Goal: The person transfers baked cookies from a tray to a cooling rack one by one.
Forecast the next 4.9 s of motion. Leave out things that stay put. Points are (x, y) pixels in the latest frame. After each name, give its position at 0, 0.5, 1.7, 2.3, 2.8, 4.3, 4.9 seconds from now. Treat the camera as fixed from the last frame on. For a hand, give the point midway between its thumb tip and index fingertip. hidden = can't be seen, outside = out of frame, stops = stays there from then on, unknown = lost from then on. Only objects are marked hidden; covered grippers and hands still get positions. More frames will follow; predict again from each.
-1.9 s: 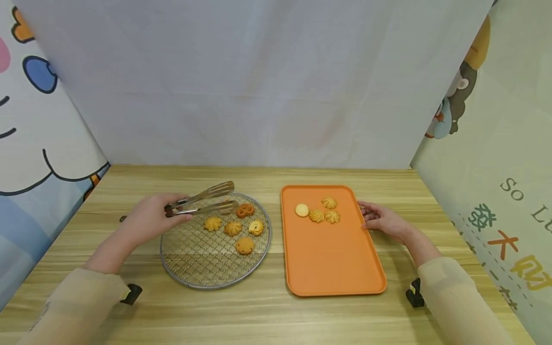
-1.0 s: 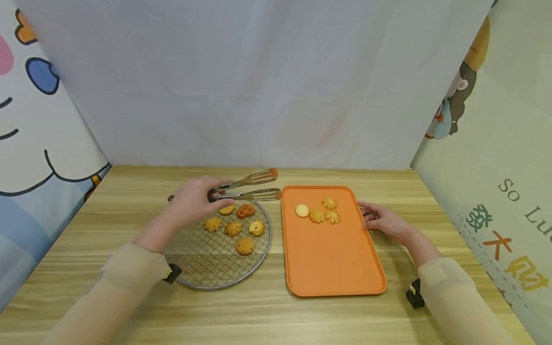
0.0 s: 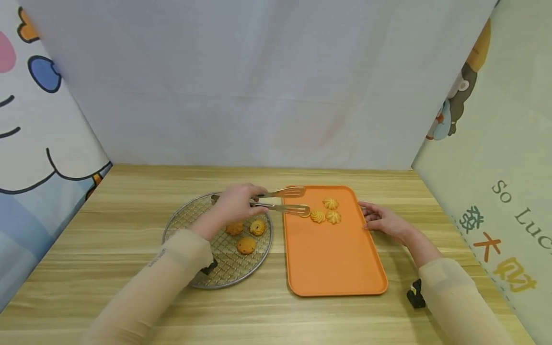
metal tongs: (260, 200) (266, 203) (269, 203) (269, 203) (268, 202) (244, 194) (221, 197)
pale smooth round cookie: (304, 211) (304, 211) (303, 210) (304, 210) (303, 209) (289, 194) (272, 194)
left hand: (266, 199) (270, 203) (273, 201) (273, 201) (272, 200) (251, 193) (229, 195)

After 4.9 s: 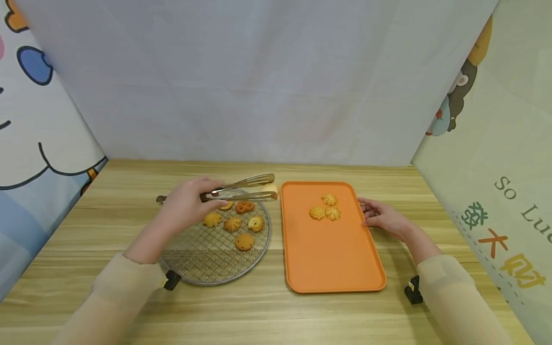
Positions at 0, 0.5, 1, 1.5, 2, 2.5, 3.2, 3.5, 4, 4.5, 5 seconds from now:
metal tongs: (218, 194) (200, 208) (182, 226) (177, 237) (176, 240) (173, 239) (177, 226) (183, 216) (202, 200) (228, 185) (251, 184)
pale smooth round cookie: (270, 191) (253, 206) (235, 224) (227, 237) (226, 242) stops
left hand: (227, 192) (208, 205) (193, 222) (188, 232) (188, 235) (188, 234) (192, 224) (197, 214) (215, 199) (236, 186) (258, 183)

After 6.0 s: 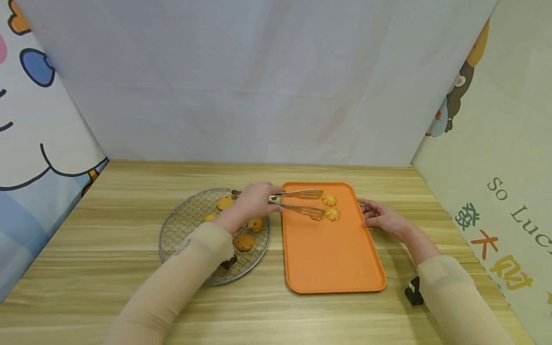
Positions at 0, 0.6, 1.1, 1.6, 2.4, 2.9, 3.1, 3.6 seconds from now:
metal tongs: (279, 199) (282, 203) (283, 202) (282, 202) (278, 197) (272, 190) (267, 187) (252, 183)
golden ridged swirl cookie: (317, 214) (317, 214) (318, 211) (318, 211) (315, 206) (311, 196) (309, 191) (297, 185)
left hand: (282, 198) (284, 202) (284, 202) (284, 202) (281, 198) (277, 191) (274, 187) (259, 183)

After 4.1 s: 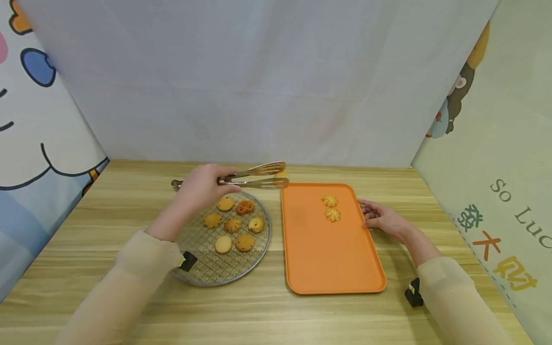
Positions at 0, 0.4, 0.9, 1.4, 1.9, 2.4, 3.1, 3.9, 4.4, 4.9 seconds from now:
metal tongs: (232, 179) (211, 183) (186, 187) (164, 197) (159, 205) (158, 210) (161, 211) (165, 206) (171, 201) (183, 192)
golden ridged swirl cookie: (280, 178) (264, 177) (242, 177) (220, 185) (210, 193) (207, 199) (207, 203) stops
left hand: (240, 180) (222, 180) (199, 184) (178, 194) (172, 203) (171, 206) (173, 207) (178, 204) (185, 197) (197, 188)

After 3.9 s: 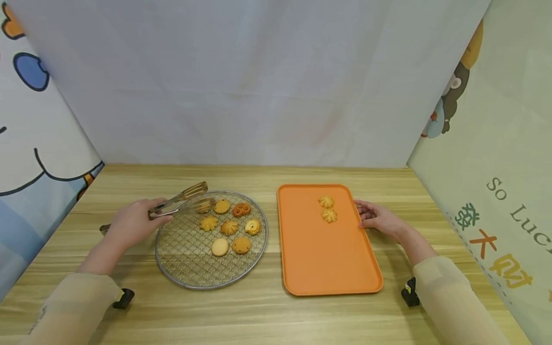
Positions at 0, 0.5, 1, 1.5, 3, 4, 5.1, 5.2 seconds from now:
metal tongs: (160, 209) (165, 204) (178, 195) (208, 188) (291, 210) (300, 212) stops
left hand: (173, 207) (180, 199) (192, 190) (218, 185) (294, 209) (301, 212) stops

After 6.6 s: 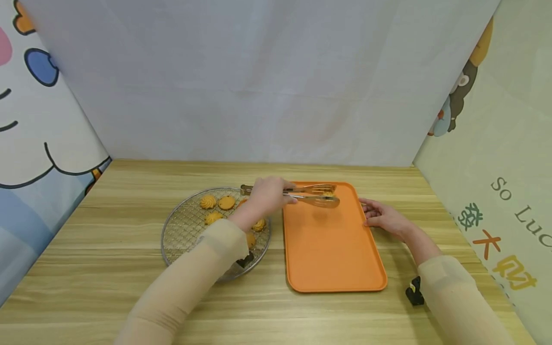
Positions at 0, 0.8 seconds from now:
metal tongs: (291, 193) (275, 182)
golden flower-shaped swirl cookie: (329, 195) (321, 181)
left hand: (294, 192) (282, 181)

